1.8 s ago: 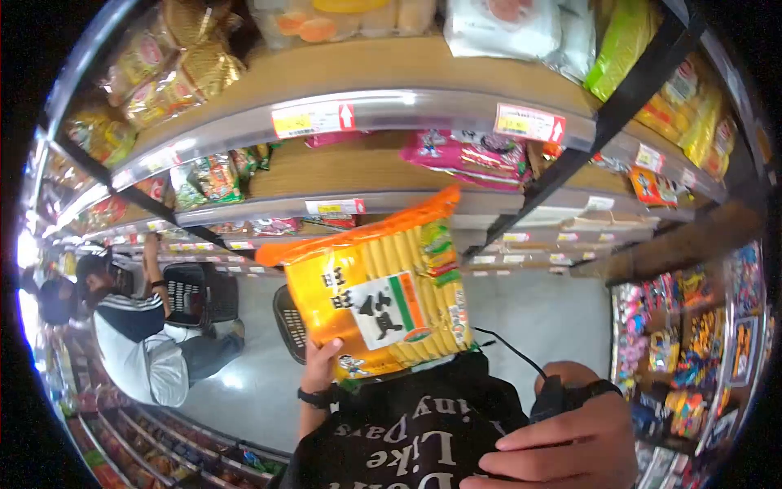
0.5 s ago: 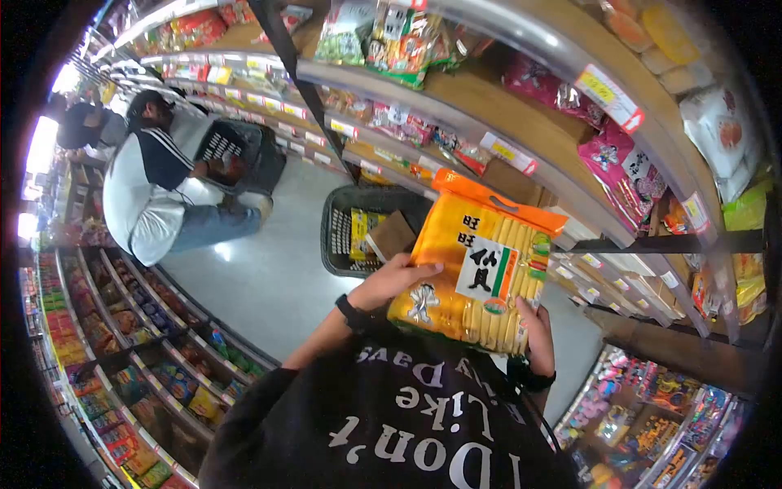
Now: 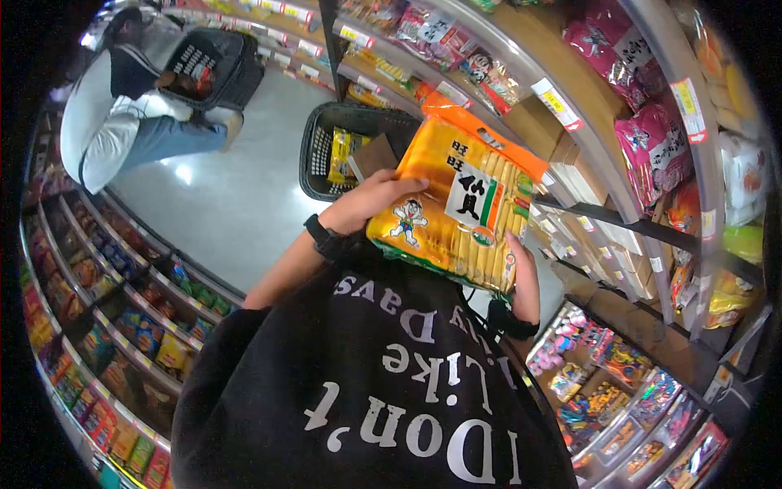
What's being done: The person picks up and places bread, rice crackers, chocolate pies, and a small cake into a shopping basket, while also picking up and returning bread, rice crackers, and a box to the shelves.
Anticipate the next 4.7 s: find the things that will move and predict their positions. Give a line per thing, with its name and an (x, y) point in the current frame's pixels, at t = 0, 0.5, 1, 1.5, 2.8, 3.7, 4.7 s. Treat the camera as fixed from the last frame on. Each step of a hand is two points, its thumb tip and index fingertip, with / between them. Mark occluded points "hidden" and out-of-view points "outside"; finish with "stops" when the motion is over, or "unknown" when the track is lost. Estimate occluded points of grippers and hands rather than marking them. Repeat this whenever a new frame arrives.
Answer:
orange bag of stick rice crackers: (462, 202) (434, 194) (529, 185) (566, 165) hidden hidden (532, 114)
left hand: (424, 185)/(429, 186) (399, 189)/(407, 189) (481, 184)/(492, 142) (539, 136)/(550, 114) (535, 125)/(534, 111) (518, 73)/(515, 61) (501, 94)/(497, 82)
right hand: (512, 236)/(497, 233) (493, 229)/(489, 221) (549, 231)/(547, 223) (591, 182)/(592, 178) (571, 134)/(574, 131) (571, 139)/(574, 135) (546, 129)/(549, 135)

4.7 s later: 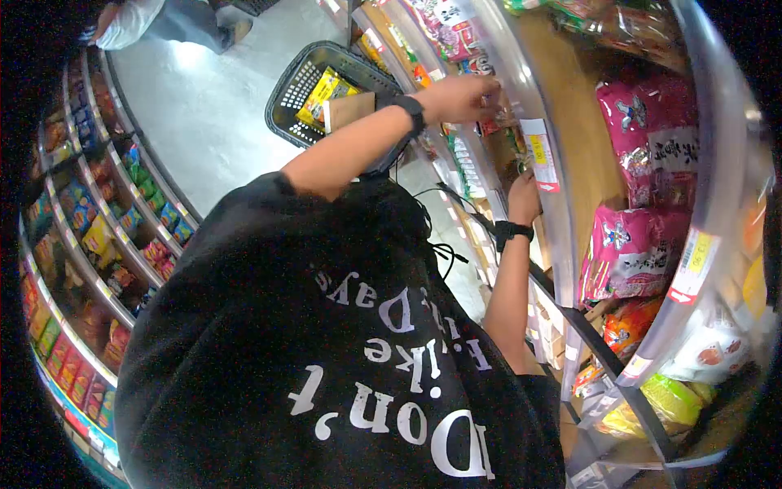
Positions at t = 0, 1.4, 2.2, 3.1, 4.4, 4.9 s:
orange bag of stick rice crackers: (518, 147) hidden (535, 161) stops
stack of brown notebooks: (351, 111) (349, 113) (330, 154) (481, 245) (533, 259) hidden
left hand: (488, 111)/(493, 97) (296, 136)/(294, 131) (319, 138)/(325, 141) (468, 233)/(475, 224) (522, 253)/(540, 235) (533, 231)/(543, 219)
right hand: (524, 170)/(526, 176) (319, 113)/(332, 98) (311, 187)/(311, 174) (492, 303)/(483, 286) (532, 279)/(532, 269) (545, 263)/(529, 257)

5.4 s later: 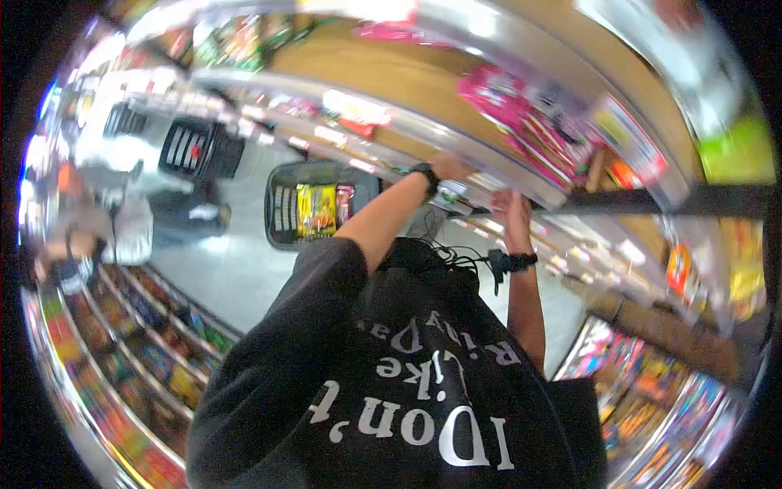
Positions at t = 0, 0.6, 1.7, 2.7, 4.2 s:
yellow bag of seaweed rice crackers: (315, 209) (315, 209) (314, 209) (255, 197) (363, 220)
left hand: (479, 172)/(480, 159) (295, 201)/(299, 195) (308, 214)/(313, 217) (231, 248)/(232, 226) (287, 254)/(289, 224)
right hand: (516, 186)/(499, 191) (368, 189)/(373, 200) (323, 210)/(329, 208) (274, 222)/(300, 193) (378, 279)/(416, 253)

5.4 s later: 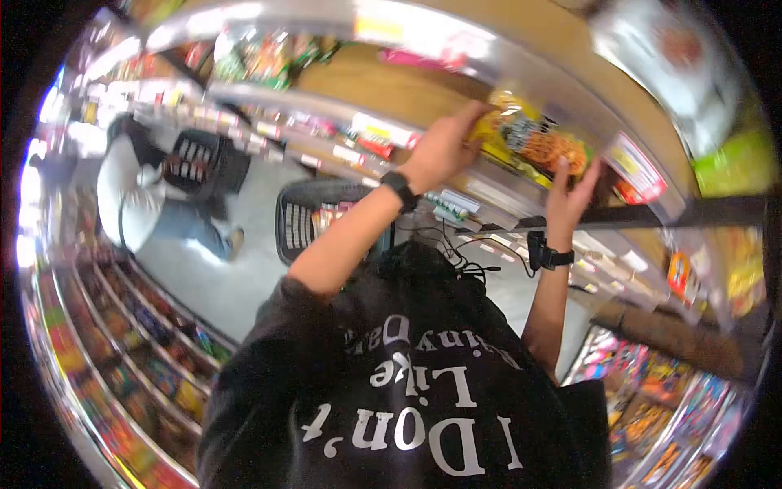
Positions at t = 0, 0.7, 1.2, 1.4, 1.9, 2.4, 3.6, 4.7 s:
yellow bag of seaweed rice crackers: (533, 141) (546, 106) (531, 131) stops
red and clear bag of round rice crackers: (332, 219) (332, 219) (332, 219) (332, 219) (332, 227) (334, 228) (300, 222) (341, 210)
left hand: (478, 141)/(486, 112) (302, 237)/(300, 230) (306, 283)/(305, 281) (301, 260)/(301, 259) (322, 234)/(324, 238) (328, 234)/(333, 237) (274, 250)/(282, 243) (284, 232)/(294, 213)
right hand: (564, 159)/(591, 151) (555, 164)/(577, 153) (487, 212)/(516, 198) (433, 240)/(441, 220) (345, 227)/(349, 228) (335, 227)/(341, 226) (318, 247)/(330, 218) (356, 250)/(379, 223)

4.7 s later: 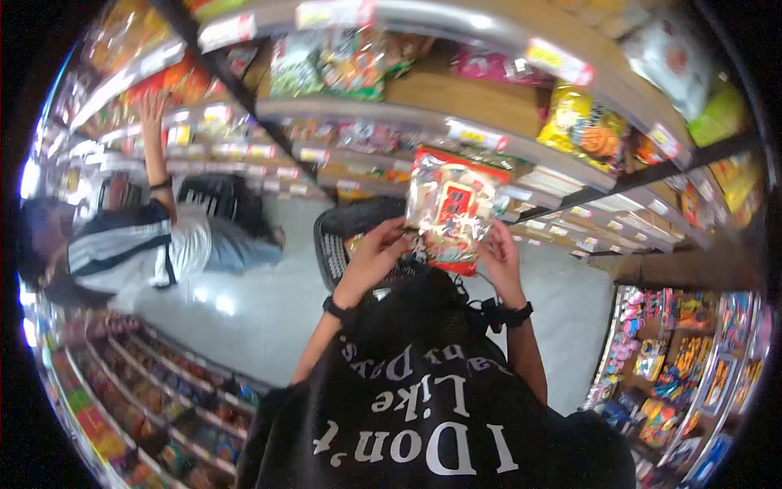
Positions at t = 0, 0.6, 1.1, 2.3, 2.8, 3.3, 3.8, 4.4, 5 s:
yellow bag of seaweed rice crackers: (585, 126) (585, 126) (585, 126) (585, 126) (585, 126) (585, 126) (585, 126) (587, 134) (640, 192)
red and clear bag of round rice crackers: (452, 210) (442, 240) (443, 200) (442, 208) (459, 213) (448, 239) (446, 246) (473, 233) (527, 233)
left hand: (406, 240)/(406, 222) (421, 288)/(415, 261) (408, 267)/(400, 241) (404, 272)/(407, 257) (402, 272)/(406, 261) (404, 275)/(401, 262) (405, 280)/(405, 272) (440, 268)/(436, 264) (506, 256)/(502, 250)
right hand: (478, 243)/(491, 215) (478, 243)/(479, 223) (474, 232)/(488, 204) (473, 247)/(490, 213) (493, 252)/(507, 220) (487, 269)/(496, 236) (556, 219)/(564, 201) (594, 147)/(614, 152) (659, 208)/(662, 208)

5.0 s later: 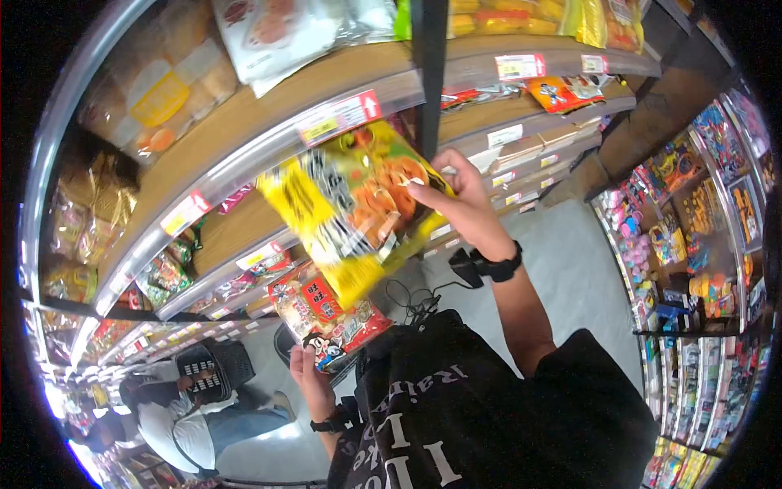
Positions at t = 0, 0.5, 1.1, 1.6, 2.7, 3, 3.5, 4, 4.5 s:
yellow bag of seaweed rice crackers: (357, 208) (571, 214) (582, 113) (566, 96) hidden hidden hidden hidden hidden
red and clear bag of round rice crackers: (328, 313) (386, 266) (386, 266) (376, 263) (320, 307) (295, 279) (267, 232) (270, 227) (276, 228)
left hand: (310, 349)/(308, 345) (359, 303)/(358, 294) (358, 304)/(355, 298) (355, 302)/(353, 299) (321, 339)/(323, 335) (292, 327)/(279, 319) (271, 279)/(257, 273) (280, 276)/(263, 270) (293, 292)/(272, 293)
right hand: (414, 188)/(430, 176) (624, 237)/(623, 216) (620, 117)/(611, 109) (578, 89)/(582, 92) (345, 307)/(342, 295) (321, 292)/(317, 274) (277, 253)/(284, 242) (286, 253)/(286, 243) (309, 251)/(307, 235)

